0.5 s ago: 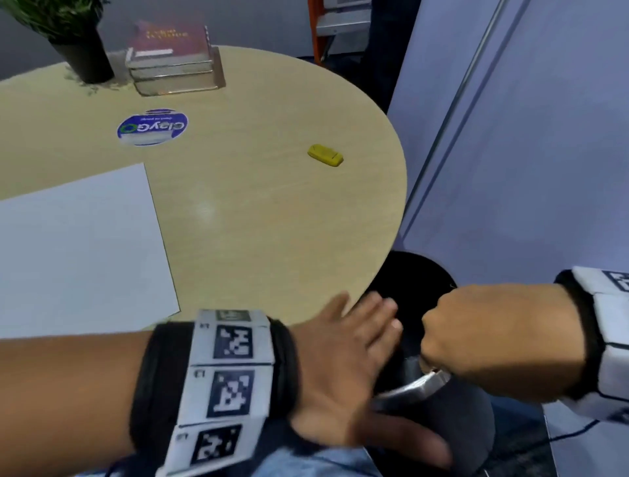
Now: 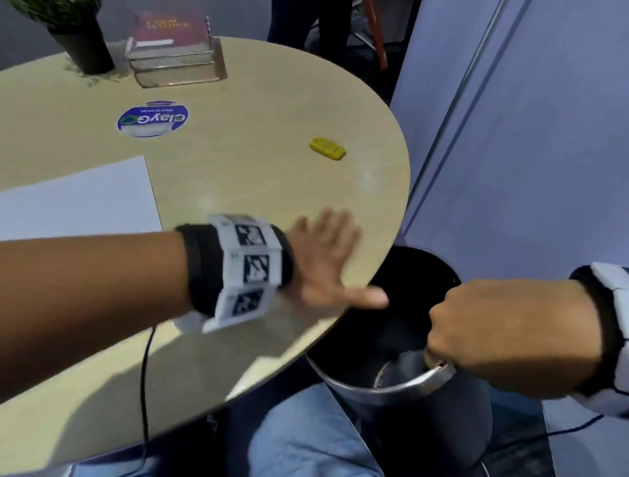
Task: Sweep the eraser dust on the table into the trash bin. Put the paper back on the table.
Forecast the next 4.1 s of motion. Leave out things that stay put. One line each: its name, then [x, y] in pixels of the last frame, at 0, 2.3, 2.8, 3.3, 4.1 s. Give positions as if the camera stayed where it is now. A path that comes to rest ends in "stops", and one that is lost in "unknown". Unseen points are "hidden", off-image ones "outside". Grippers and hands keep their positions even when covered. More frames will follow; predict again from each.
black trash bin with metal rim: [401, 349] hidden [403, 325] hidden hidden

